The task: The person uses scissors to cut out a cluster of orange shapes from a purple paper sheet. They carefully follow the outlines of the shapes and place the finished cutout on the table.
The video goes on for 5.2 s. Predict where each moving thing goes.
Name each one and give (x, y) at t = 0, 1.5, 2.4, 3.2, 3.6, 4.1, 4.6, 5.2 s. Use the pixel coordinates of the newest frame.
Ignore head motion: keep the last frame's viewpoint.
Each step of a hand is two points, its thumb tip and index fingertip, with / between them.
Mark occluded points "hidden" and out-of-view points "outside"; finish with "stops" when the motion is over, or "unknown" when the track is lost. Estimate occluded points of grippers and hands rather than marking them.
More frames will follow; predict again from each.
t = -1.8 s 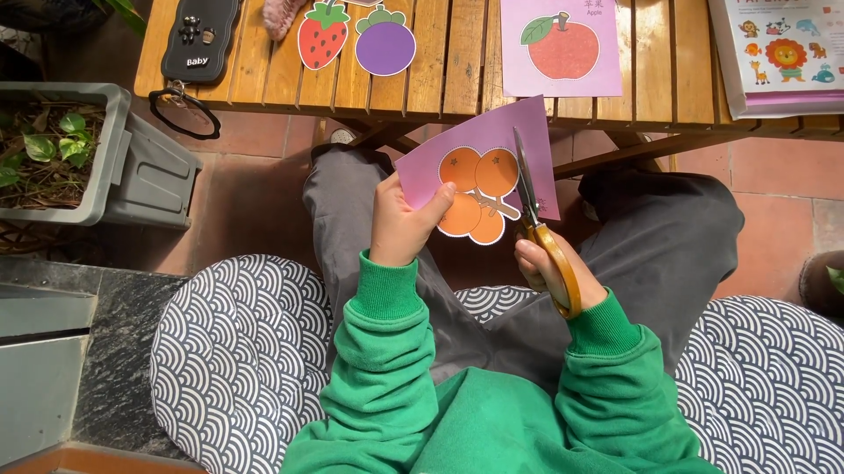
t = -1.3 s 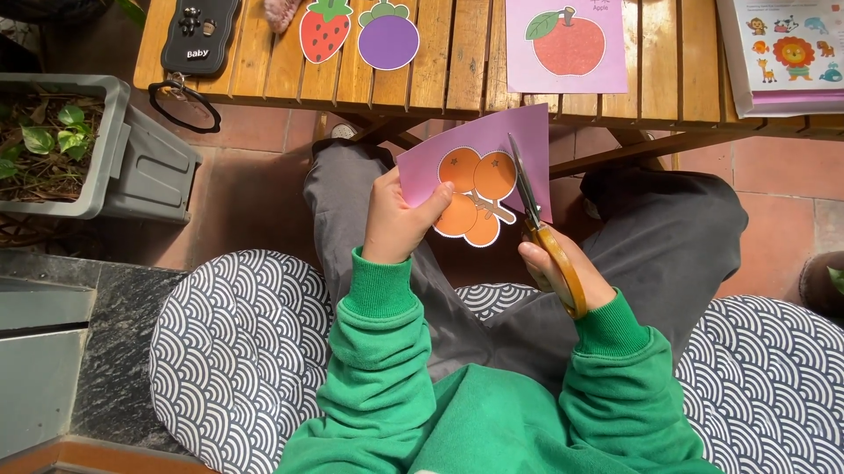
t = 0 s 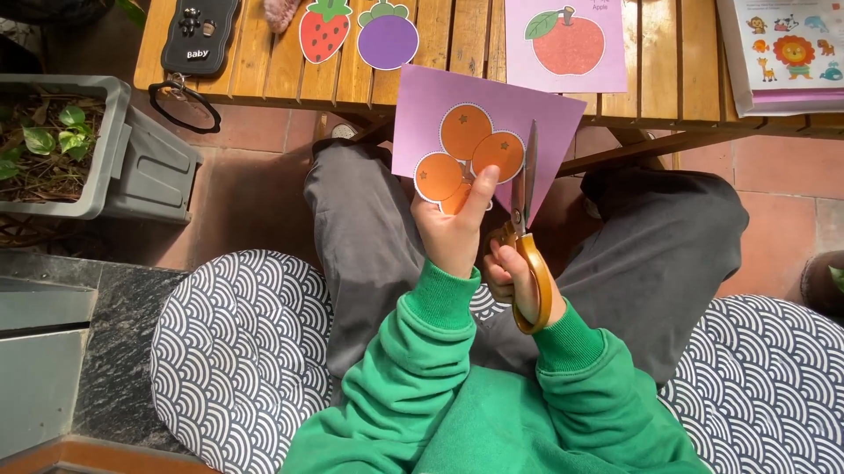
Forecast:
left hand: (497, 174)/(464, 146) (500, 176)/(471, 146) (485, 180)/(461, 153) (468, 177)/(445, 148) (478, 181)/(461, 141) (493, 178)/(464, 145) (505, 181)/(478, 150) (496, 180)/(470, 148)
right hand: (500, 238)/(508, 277) (509, 234)/(519, 258) (511, 240)/(515, 256) (512, 249)/(511, 258) (511, 244)/(512, 264) (503, 248)/(503, 257) (512, 248)/(503, 256) (510, 250)/(508, 261)

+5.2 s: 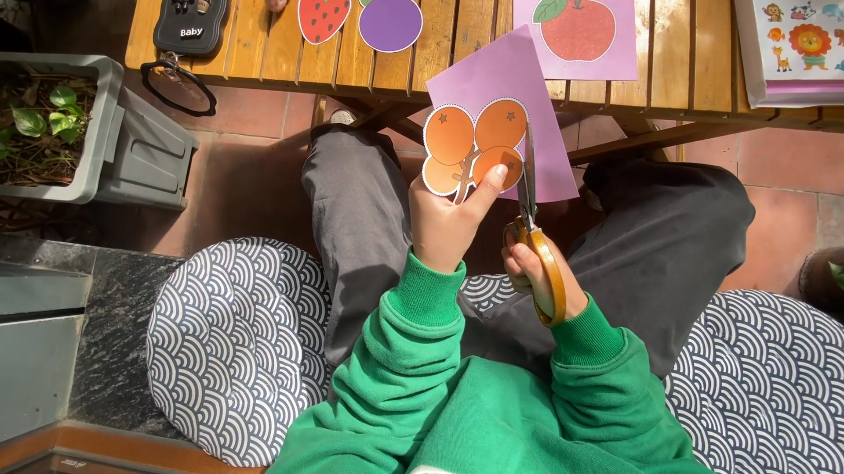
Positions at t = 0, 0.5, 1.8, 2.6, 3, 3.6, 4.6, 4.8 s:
purple paper with orange fruit cluster: (491, 137) (483, 139) (483, 148) (491, 155) (479, 148) (503, 158) stops
left hand: (502, 169)/(476, 136) (492, 169)/(469, 135) (490, 178)/(472, 152) (489, 187)/(471, 147) (484, 179)/(464, 137) (496, 182)/(483, 146) (487, 187)/(480, 152) (485, 174)/(479, 153)
right hand: (513, 243)/(511, 253) (513, 245)/(511, 252) (513, 252)/(508, 253) (518, 257)/(510, 259) (523, 262)/(501, 263) (529, 262)/(502, 255) (512, 266)/(503, 259) (515, 264)/(505, 258)

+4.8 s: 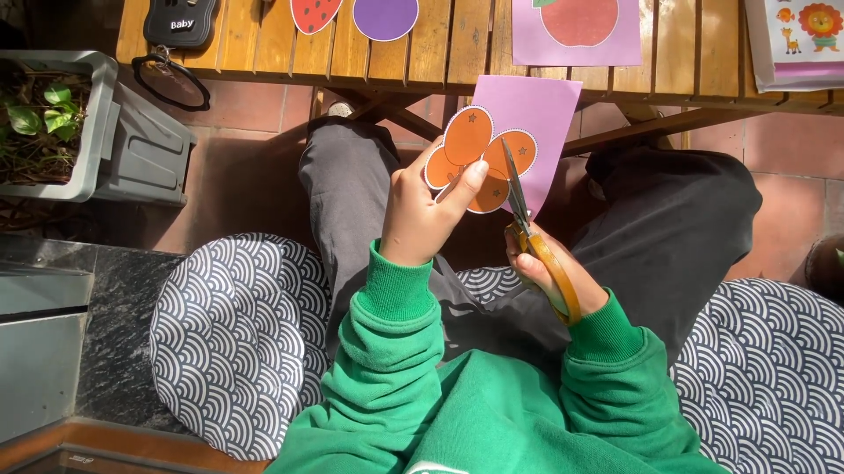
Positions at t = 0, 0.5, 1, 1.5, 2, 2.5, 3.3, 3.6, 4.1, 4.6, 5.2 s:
purple paper with orange fruit cluster: (498, 153) (513, 151) (532, 153) (540, 154) (540, 159) (532, 157) (523, 154) (521, 153) (517, 150) (515, 143) (523, 152)
yellow-handled scissors: (522, 225) (539, 221) (552, 219) (558, 213) (556, 213) stops
left hand: (483, 165)/(477, 144) (493, 160)/(490, 151) (523, 177)/(513, 160) (529, 182)/(523, 180) (531, 187)/(523, 181) (520, 186)/(510, 175) (509, 182)/(501, 172) (508, 179)/(500, 175) (510, 174)/(501, 171) (503, 163)/(497, 168) (518, 174)/(510, 172)
right hand: (515, 257)/(505, 251) (553, 252)/(504, 254) (532, 268)/(514, 250) (537, 258)/(518, 244) (535, 254)/(520, 245) (531, 245)/(526, 240) (519, 230)/(540, 258) (519, 230)/(541, 256) (517, 225)/(541, 254) (514, 225)/(539, 255) (523, 238)/(535, 256)

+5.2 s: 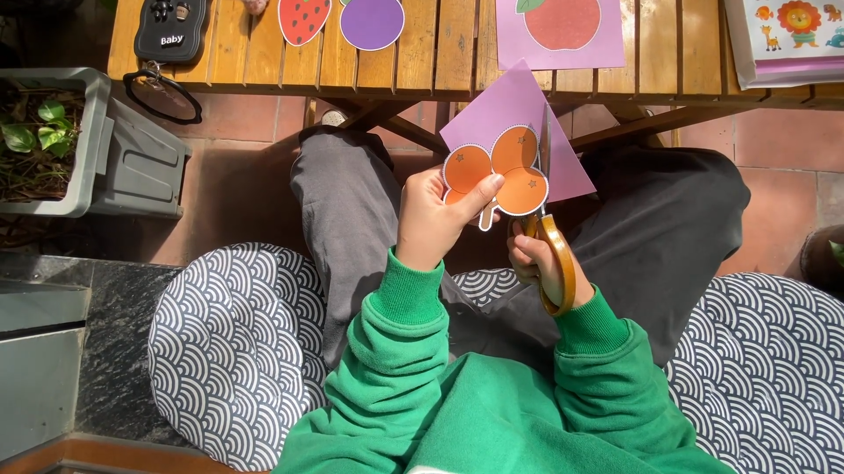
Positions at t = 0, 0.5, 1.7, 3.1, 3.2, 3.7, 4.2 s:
purple paper with orange fruit cluster: (508, 158) (500, 158) (497, 165) (497, 158) (493, 157) stops
left hand: (503, 180)/(497, 178) (492, 176)/(487, 172) (491, 177)/(483, 181) (486, 164)/(480, 155) (483, 162)/(478, 153) (516, 174)/(494, 151) (523, 177)/(506, 161)
right hand: (514, 241)/(527, 258) (505, 232)/(529, 259) (510, 237)/(521, 255) (508, 237)/(524, 261) (507, 236)/(525, 261) stops

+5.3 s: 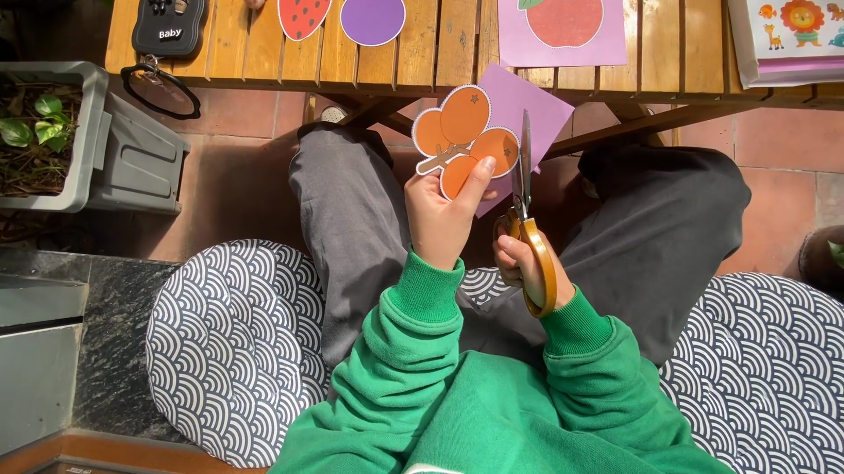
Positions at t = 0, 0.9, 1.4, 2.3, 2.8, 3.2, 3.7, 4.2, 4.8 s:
left hand: (493, 165)/(479, 146) (506, 165)/(487, 151) (504, 166)/(477, 148) (488, 164)/(458, 136) (495, 161)/(458, 132) (504, 169)/(469, 138) (502, 170)/(467, 139) (495, 167)/(457, 131) (498, 168)/(460, 134)

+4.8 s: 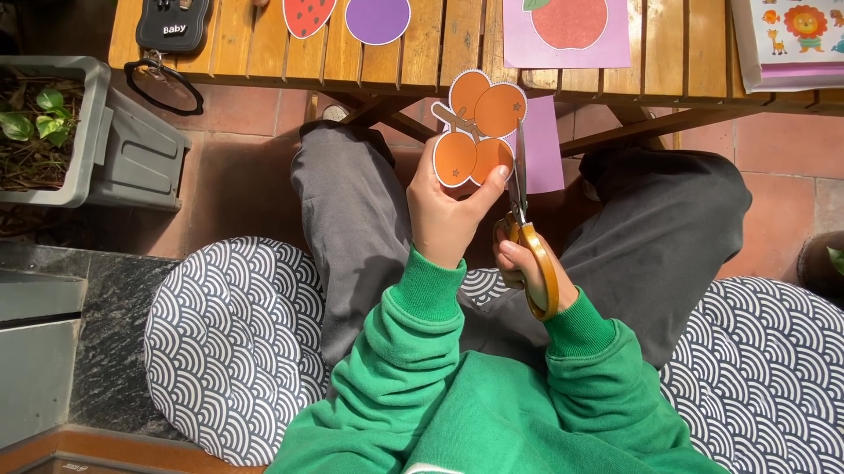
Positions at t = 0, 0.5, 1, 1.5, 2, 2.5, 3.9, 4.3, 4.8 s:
purple paper with orange fruit cluster: (485, 134) (485, 135) (487, 140) (480, 143) (489, 142) (464, 133) (496, 156) stops
left hand: (502, 168)/(464, 133) (499, 166)/(462, 130) (502, 172)/(470, 130) (489, 165)/(461, 129) (497, 165)/(470, 133) (471, 154)/(432, 135) (497, 181)/(480, 146) stops
right hand: (498, 241)/(508, 258) (499, 234)/(515, 263) (499, 239)/(511, 259) (498, 244)/(514, 266) (505, 250)/(491, 244) (493, 253)/(488, 245) (513, 240)/(510, 265) (512, 240)/(498, 246) (511, 242)/(500, 250)

